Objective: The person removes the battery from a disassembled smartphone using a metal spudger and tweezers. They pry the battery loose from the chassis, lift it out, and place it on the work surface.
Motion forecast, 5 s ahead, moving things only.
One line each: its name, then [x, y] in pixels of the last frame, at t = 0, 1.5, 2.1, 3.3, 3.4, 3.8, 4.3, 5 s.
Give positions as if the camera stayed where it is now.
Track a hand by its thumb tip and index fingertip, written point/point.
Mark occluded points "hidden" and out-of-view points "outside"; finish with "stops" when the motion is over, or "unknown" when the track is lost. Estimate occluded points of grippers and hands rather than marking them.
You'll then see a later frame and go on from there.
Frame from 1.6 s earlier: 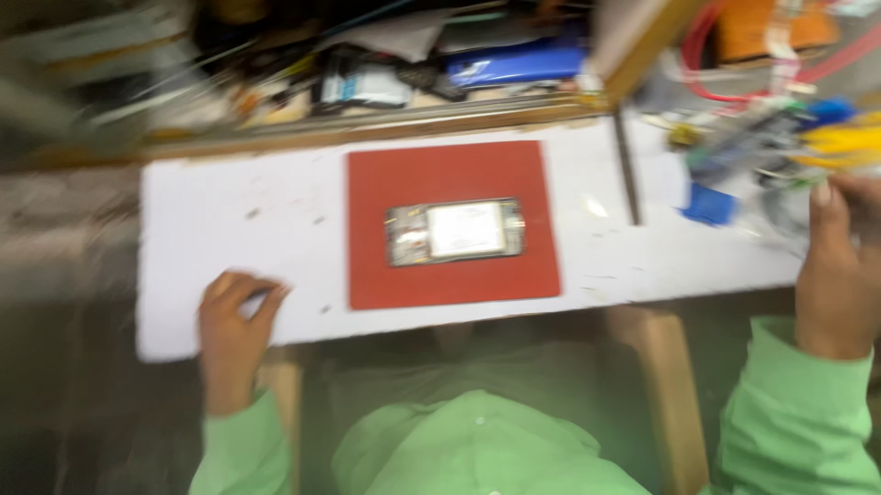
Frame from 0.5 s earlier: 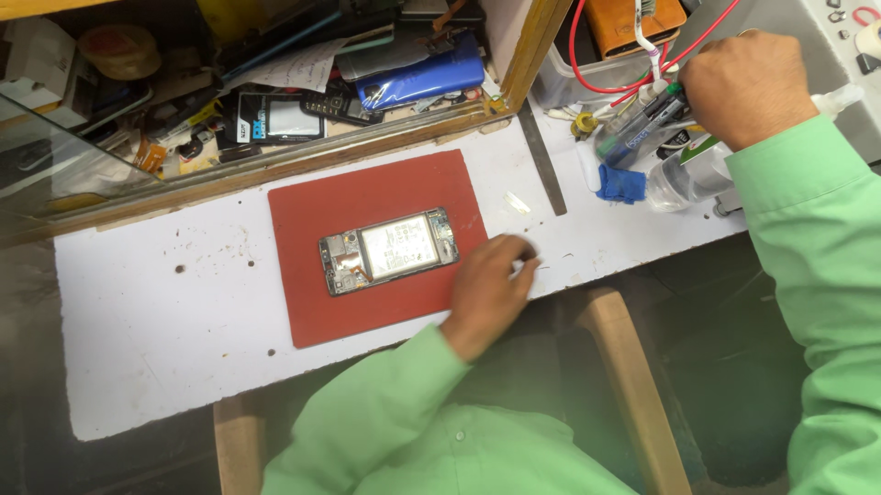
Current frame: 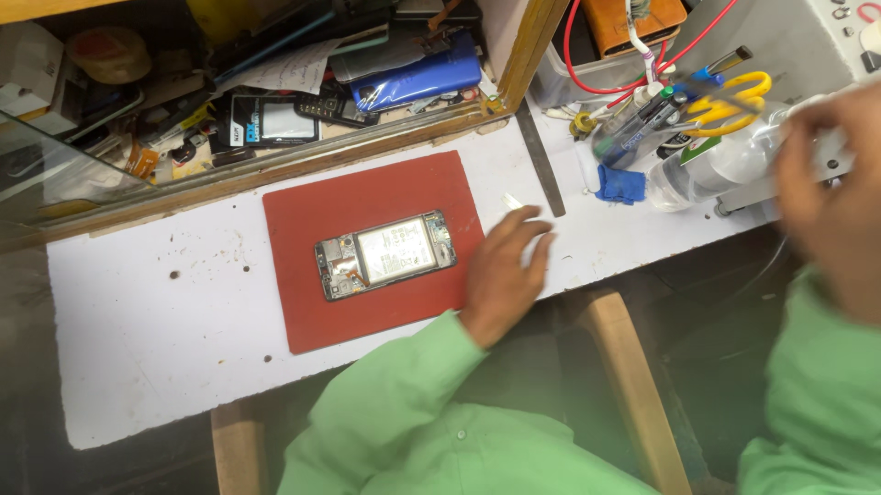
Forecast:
clear cup of pens and tools: [636, 132] [631, 158] [626, 131] [609, 172] [611, 171] [612, 171] [614, 171] [619, 176]
yellow-handled scissors: [721, 106] [698, 172] [735, 81] [633, 219] [641, 219] [646, 218] [719, 195] [667, 200]
metal tweezers: [723, 96] [592, 163] stops
left hand: [547, 239]/[546, 229] [320, 281]/[304, 261] [320, 277]/[303, 258] [597, 194]/[602, 134] [606, 191]/[604, 131] [628, 195]/[606, 128] [642, 194]/[612, 130] [633, 196]/[615, 130]
right hand: [765, 150]/[770, 147] [618, 189]/[630, 174] [645, 116]/[661, 98] [656, 226]/[668, 208] [675, 224]/[694, 199] [639, 246]/[663, 188] [722, 198]/[766, 201] [683, 223]/[684, 189]

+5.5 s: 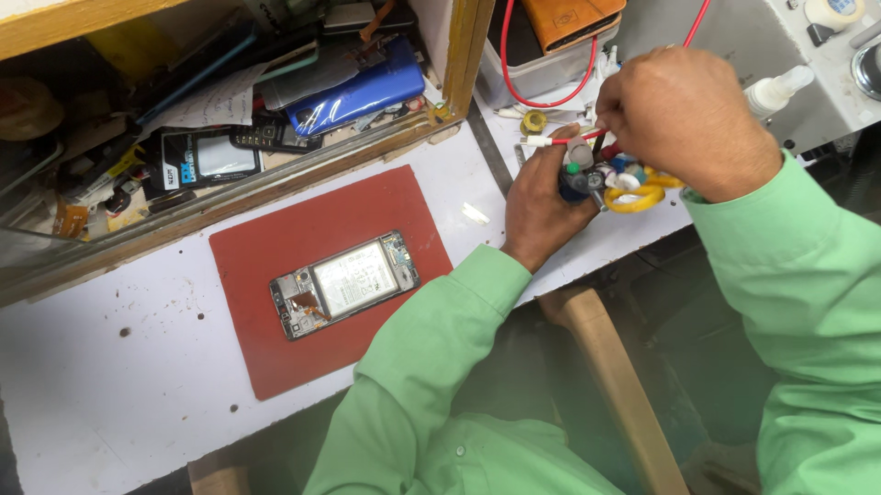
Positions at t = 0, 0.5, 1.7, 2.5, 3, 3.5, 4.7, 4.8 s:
clear cup of pens and tools: [585, 170] [591, 126] [600, 118] [591, 125] stops
yellow-handled scissors: [639, 190] [657, 102] [664, 87] [658, 104] stops
flat metal spudger: [599, 143] hidden [736, 126] [460, 226] [444, 214] [437, 214] [417, 223] [417, 223]
left hand: [600, 196]/[574, 129] [619, 143]/[574, 94] [626, 141]/[576, 79] [332, 365]/[312, 345] [370, 317]/[310, 256] [365, 310]/[310, 255] [351, 260]/[341, 257] [350, 260]/[339, 256]
right hand: [611, 111]/[615, 106] [826, 35]/[809, 29] [828, 165]/[803, 157] [515, 230]/[523, 226] [493, 229]/[507, 233] [482, 233]/[493, 232] [421, 256]/[425, 212] [426, 253]/[430, 213]

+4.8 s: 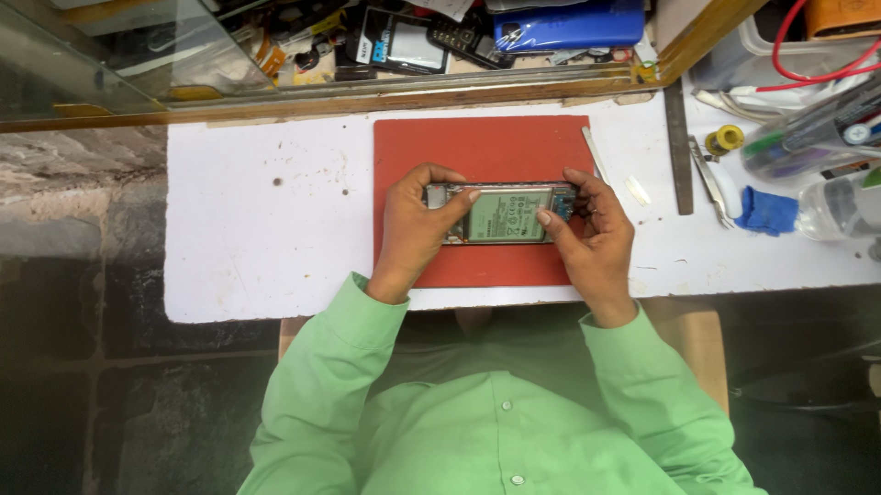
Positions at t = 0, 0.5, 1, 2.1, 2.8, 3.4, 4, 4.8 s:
small silver blade: [637, 190] [637, 190] hidden [637, 288] [493, 184] stops
left hand: [475, 192]/[465, 185] [467, 187]/[460, 181] [467, 186]/[460, 181] [462, 180]/[462, 179] [463, 171]/[467, 177] [464, 172]/[468, 177] [484, 180]/[467, 180] [488, 178]/[464, 188]
right hand: [549, 214]/[571, 175] [630, 202]/[645, 186] [605, 203]/[612, 180] [639, 282]/[643, 278] [517, 183]/[515, 171] [507, 185]/[505, 178] stops

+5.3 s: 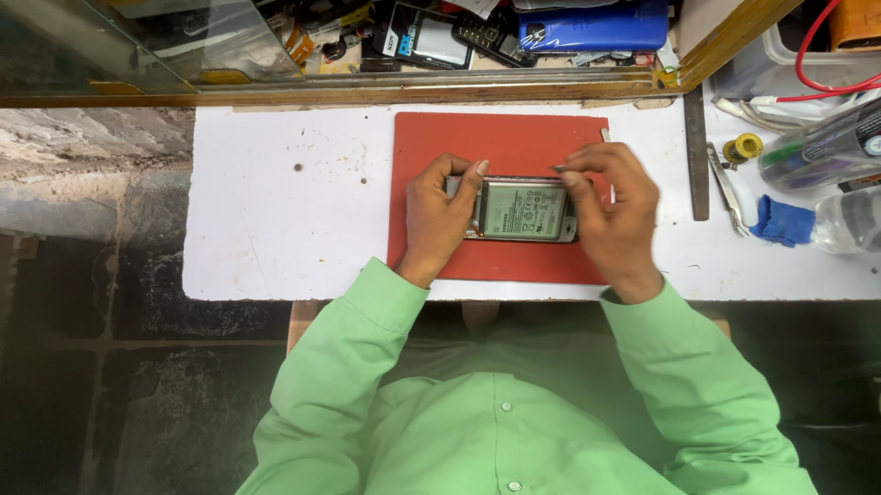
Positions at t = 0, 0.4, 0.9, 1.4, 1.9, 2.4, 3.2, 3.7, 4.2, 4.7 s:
small silver blade: [560, 168] [558, 182] [549, 181] [547, 181] [547, 182] [546, 183] [530, 183] [516, 183] stops
left hand: [484, 164]/[478, 183] [483, 165]/[477, 183] [483, 165]/[479, 182] [483, 164]/[477, 183] [485, 167]/[474, 185] [484, 165]/[475, 181] [483, 165]/[477, 182] [506, 184]/[479, 185] [505, 180]/[478, 187] [491, 166]/[478, 181]
right hand: [566, 173]/[571, 168] [579, 189]/[574, 181] [573, 191]/[565, 182] [561, 188]/[562, 178] [563, 181]/[562, 178] [560, 185]/[562, 179] [540, 191]/[545, 184] [525, 188]/[531, 180] stops

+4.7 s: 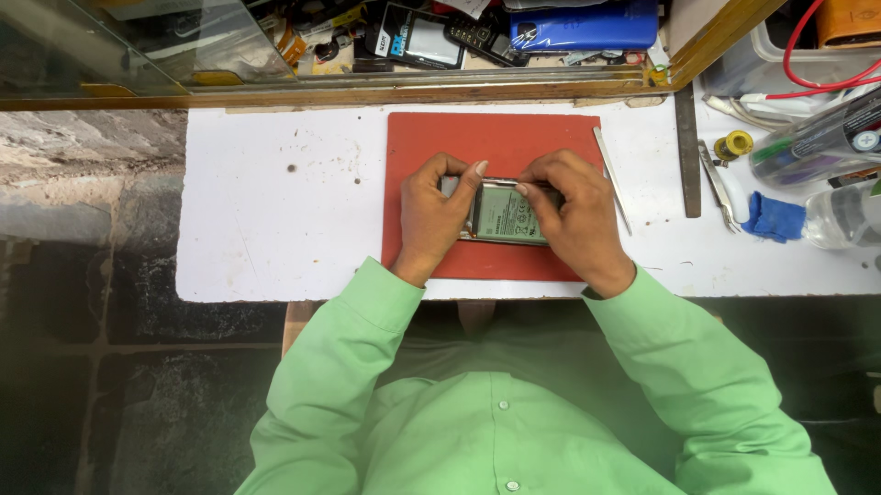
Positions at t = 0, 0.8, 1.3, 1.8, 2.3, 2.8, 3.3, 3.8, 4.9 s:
small silver blade: [509, 183] [544, 184] [536, 183] [533, 179] [534, 179] [516, 180] [491, 179] [494, 180] [647, 152]
right hand: [522, 188]/[528, 182] [561, 190]/[559, 183] [549, 189]/[551, 177] [550, 180]/[552, 175] [550, 177]/[552, 175] [524, 184]/[530, 178] [500, 185]/[507, 178] [504, 180]/[510, 176] [648, 163]/[658, 166]

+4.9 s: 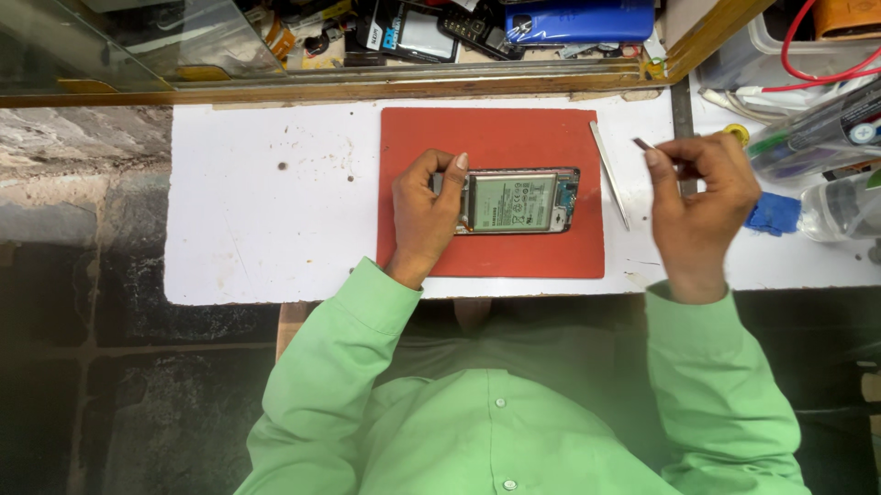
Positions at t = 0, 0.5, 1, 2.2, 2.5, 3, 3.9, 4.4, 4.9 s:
opened smartphone with battery: [507, 201] [506, 197] [509, 195] [516, 199] [517, 199] [524, 203] [529, 205] [524, 202] [517, 199]
flat metal spudger: [610, 175] [610, 175] [610, 175] [654, 233] [682, 238] [590, 245] [586, 246] [662, 226] [658, 217]
small silver blade: [643, 146] [651, 178] stops
left hand: [465, 157]/[462, 175] [465, 151]/[463, 171] [473, 160]/[467, 165] [493, 196]/[483, 168] [496, 197]/[482, 169] [504, 204]/[488, 176] [494, 195]/[491, 179] [489, 192]/[487, 174] [480, 188]/[476, 167]
right hand: [644, 158]/[655, 160] [667, 188]/[686, 179] [659, 410]/[689, 395] [659, 234]/[664, 229] [640, 215]/[633, 206] [543, 213]/[538, 195] [543, 206]/[535, 194] [609, 202]/[596, 189] [657, 243]/[641, 218]

